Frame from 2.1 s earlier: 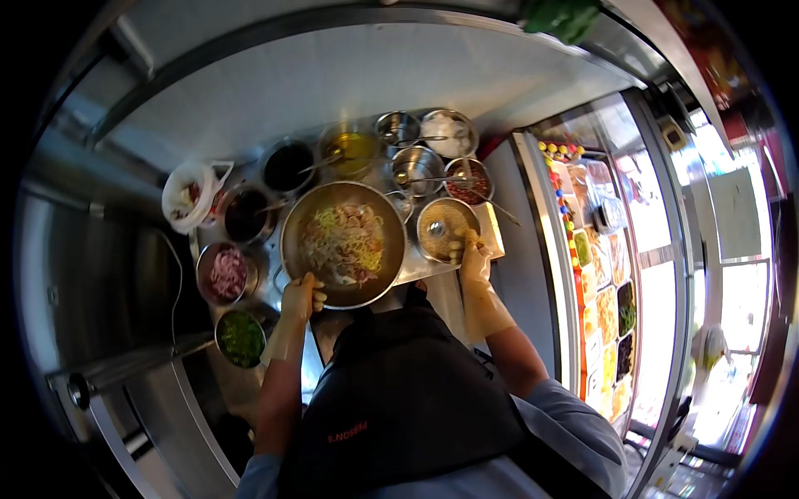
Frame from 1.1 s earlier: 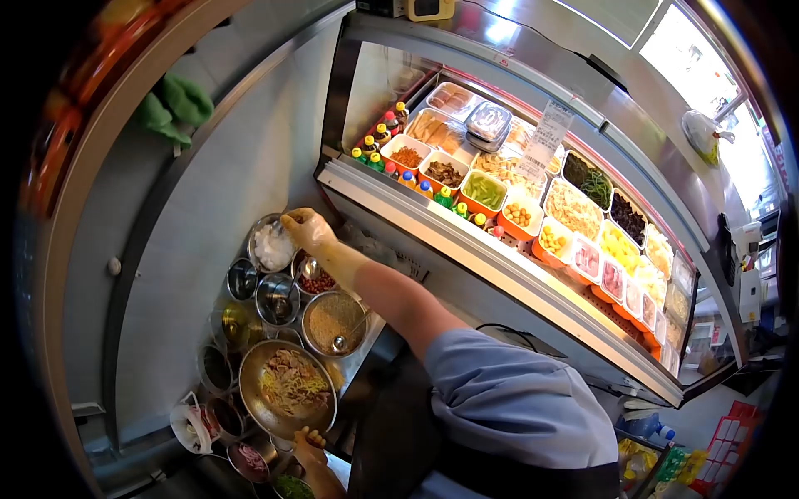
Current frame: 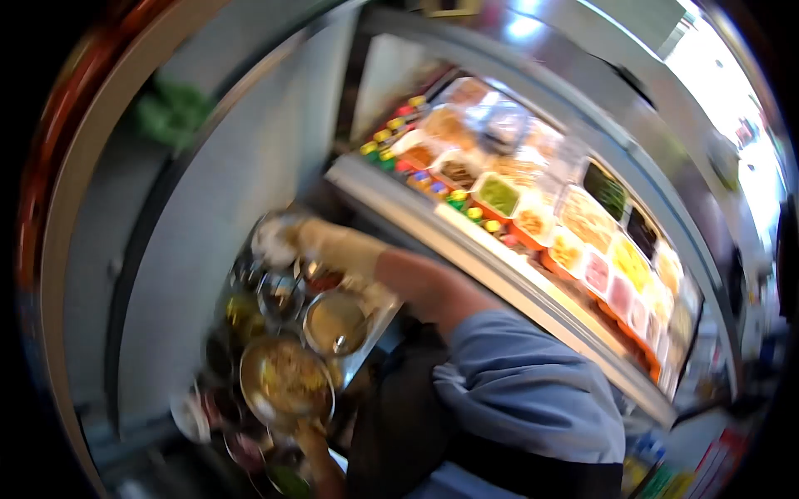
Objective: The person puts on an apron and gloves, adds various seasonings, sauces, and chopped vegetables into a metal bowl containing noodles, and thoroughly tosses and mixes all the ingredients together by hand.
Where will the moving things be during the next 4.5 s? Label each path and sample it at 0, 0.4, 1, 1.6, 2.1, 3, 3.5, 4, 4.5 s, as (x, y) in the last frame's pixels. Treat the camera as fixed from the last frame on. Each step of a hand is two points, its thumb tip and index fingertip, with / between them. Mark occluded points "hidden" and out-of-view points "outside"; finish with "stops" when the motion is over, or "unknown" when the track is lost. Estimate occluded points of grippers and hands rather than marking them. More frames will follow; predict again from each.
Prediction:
large metal mixing bowl with noodles: (287, 382) (284, 386) (286, 386) (287, 385) (288, 386) (284, 387) (284, 388) (283, 390) (279, 398)
steel sugar ladle: (277, 237) (276, 241) (267, 245) hidden hidden (268, 260) (278, 247) (261, 242) (266, 386)
right hand: (281, 247)/(283, 246) (277, 250)/(278, 247) (267, 249)/(263, 254) (269, 256)/(268, 248) (270, 257)/(275, 253) (283, 268)/(275, 269) (282, 251)/(279, 252) (281, 217)/(277, 224) (288, 398)/(282, 391)

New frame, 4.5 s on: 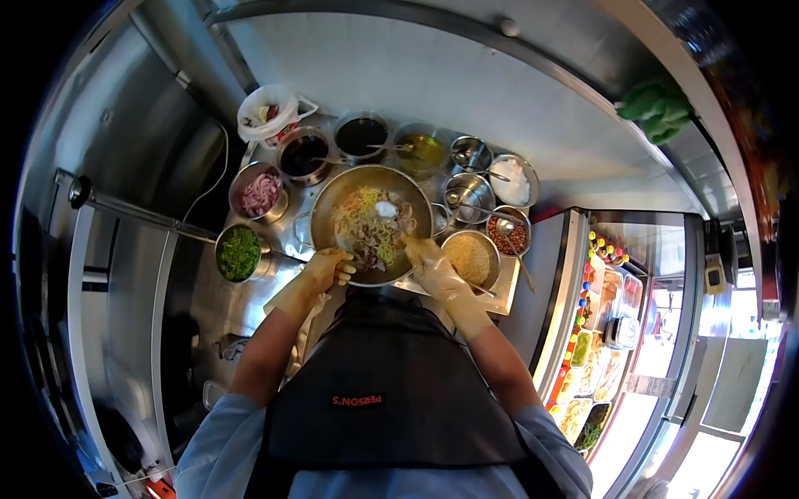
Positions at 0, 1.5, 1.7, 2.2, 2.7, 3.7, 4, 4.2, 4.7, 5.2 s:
steel sugar ladle: (387, 210) (355, 234) (353, 229) (409, 216) (398, 229) (524, 177) (524, 187) (517, 172) stops
left hand: (343, 248)/(349, 257) (330, 243)/(334, 259) stops
right hand: (416, 248)/(413, 236) (360, 252)/(359, 245) (362, 245)/(360, 238) (411, 229)/(410, 224) (398, 251)/(396, 236) (554, 206)/(546, 201) (531, 199)/(529, 200) (523, 181)/(513, 181) (497, 155)/(489, 160) (508, 161)/(500, 162)

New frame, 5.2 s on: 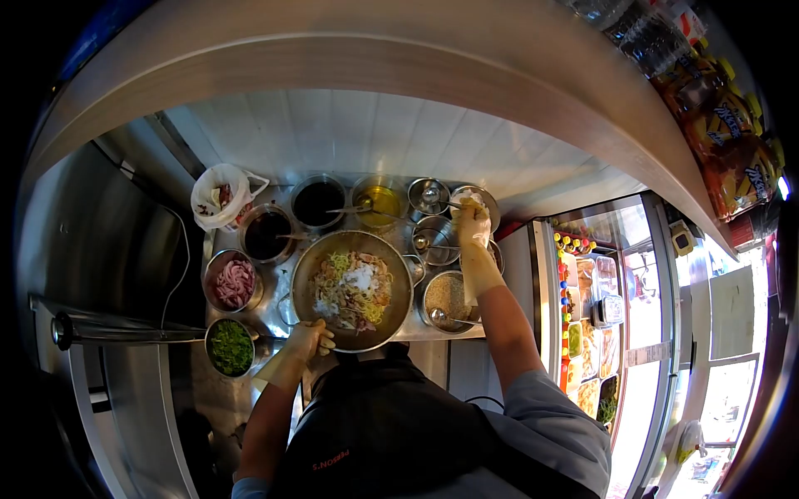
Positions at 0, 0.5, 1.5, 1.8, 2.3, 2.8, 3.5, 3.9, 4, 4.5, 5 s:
steel seasoning ladle: (429, 196) (380, 241) (422, 200) stops
steel oil ladle: (367, 206) (367, 206) (367, 206) (366, 204) (363, 204) (360, 207) (363, 205) (359, 215) (358, 214) (375, 214) (365, 227)
right hand: (469, 200)/(460, 202) (430, 259)/(420, 260) (411, 199)/(405, 208) (420, 204)/(426, 212) (402, 186)/(400, 199) (390, 193)/(393, 203) (411, 170)/(422, 178) (394, 187)/(398, 189) (386, 201)/(384, 203) (415, 214)/(407, 218) (429, 232)/(415, 237)

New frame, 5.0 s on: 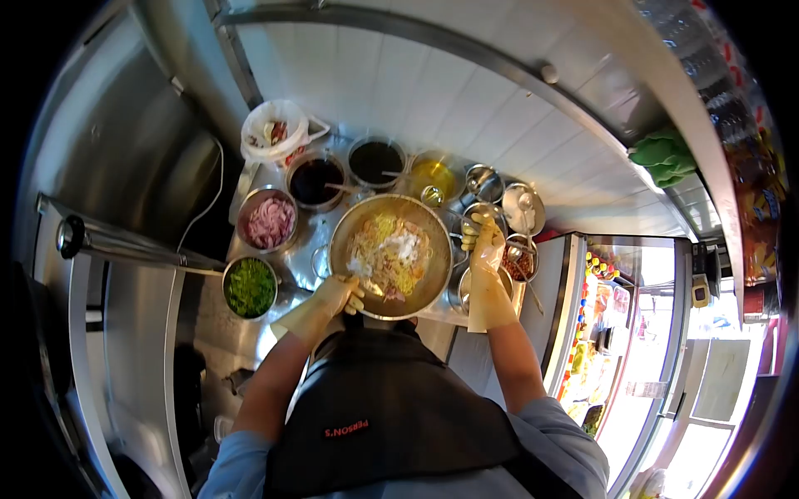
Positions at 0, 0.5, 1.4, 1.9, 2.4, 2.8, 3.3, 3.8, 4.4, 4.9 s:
large metal mixing bowl with noodles: (391, 257) (388, 256) (380, 256) (382, 256) (383, 257) (385, 257) (386, 257) (382, 257) (378, 256) (368, 253)
steel oil ladle: (432, 196) (432, 197) (426, 172) stops
steel dark sauce ladle: (381, 172) (381, 172) (372, 168) (374, 165) (387, 178) (398, 223) (398, 231) (381, 167) stops
left hand: (357, 277)/(360, 290) (356, 275)/(360, 291) (352, 274)/(356, 292) (355, 275)/(358, 292) (355, 276)/(359, 295) (355, 276)/(358, 294) (352, 274)/(358, 286) (351, 272)/(358, 288) (346, 279)/(354, 281) (332, 285)/(343, 284)
right hand: (489, 218)/(473, 218) (477, 231)/(463, 227) (387, 153)/(383, 157) (407, 169)/(401, 167) (447, 196)/(433, 192) (443, 286)/(438, 271) (452, 254)/(439, 251) (424, 163)/(415, 165) (348, 161)/(344, 165) (360, 171)/(350, 174)

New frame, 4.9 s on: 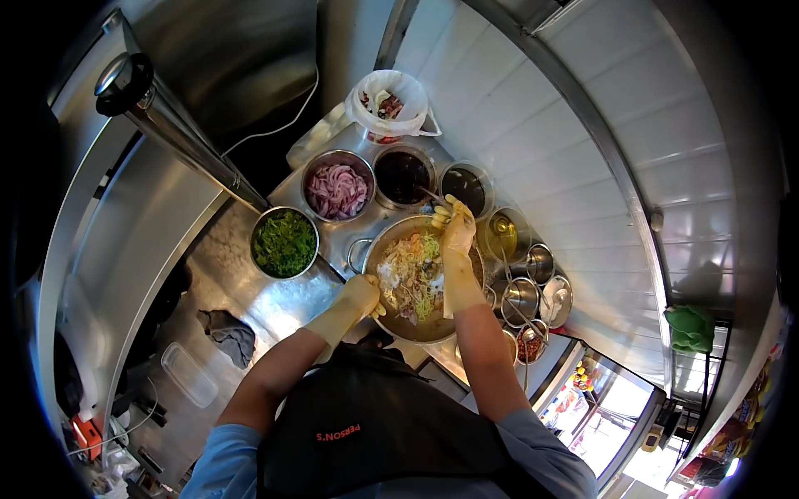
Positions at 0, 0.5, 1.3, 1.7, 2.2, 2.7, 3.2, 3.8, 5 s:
steel chili oil ladle: (409, 181) (412, 175) (422, 230) (432, 267) (423, 190) (401, 183) stops
handful of sliced red onion: hidden hidden hidden hidden hidden hidden (331, 180) (355, 183) (428, 273)
right hand: (459, 200)/(447, 195) (459, 206)/(450, 201) (483, 277)/(472, 271) (448, 353)/(448, 334) (485, 244)/(473, 235) (405, 203)/(409, 194) (332, 193)/(327, 176) (340, 198)/(339, 185) (443, 251)/(435, 255)

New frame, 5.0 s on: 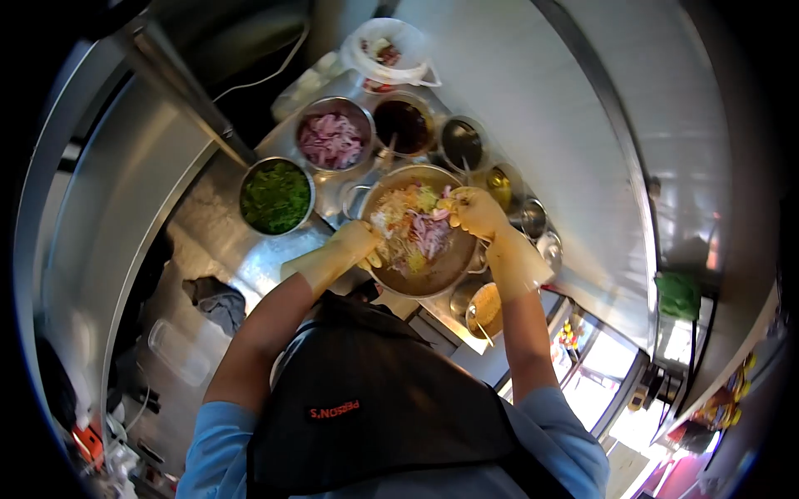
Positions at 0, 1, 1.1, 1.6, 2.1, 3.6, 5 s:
large metal mixing bowl with noodles: (419, 231) (411, 236) (413, 236) (398, 237) (397, 237) (420, 232) (440, 269)
handful of sliced red onion: (432, 225) (417, 240) (417, 240) (417, 240) (417, 240) (417, 240) hidden
handful of chopped cilantro: hidden hidden hidden (276, 189) (278, 190) (430, 222) hidden
left hand: (379, 233)/(378, 242) (374, 244)/(375, 247) (376, 239)/(378, 240) (377, 228)/(384, 233) (376, 229)/(381, 236) (381, 235)/(379, 244) (463, 252)/(468, 240)
right hand: (449, 202)/(440, 206) (318, 146)/(319, 120) (293, 168)/(291, 150) (266, 198)/(268, 183) (274, 193)/(277, 181) (454, 231)/(453, 225) (422, 253)/(439, 238)

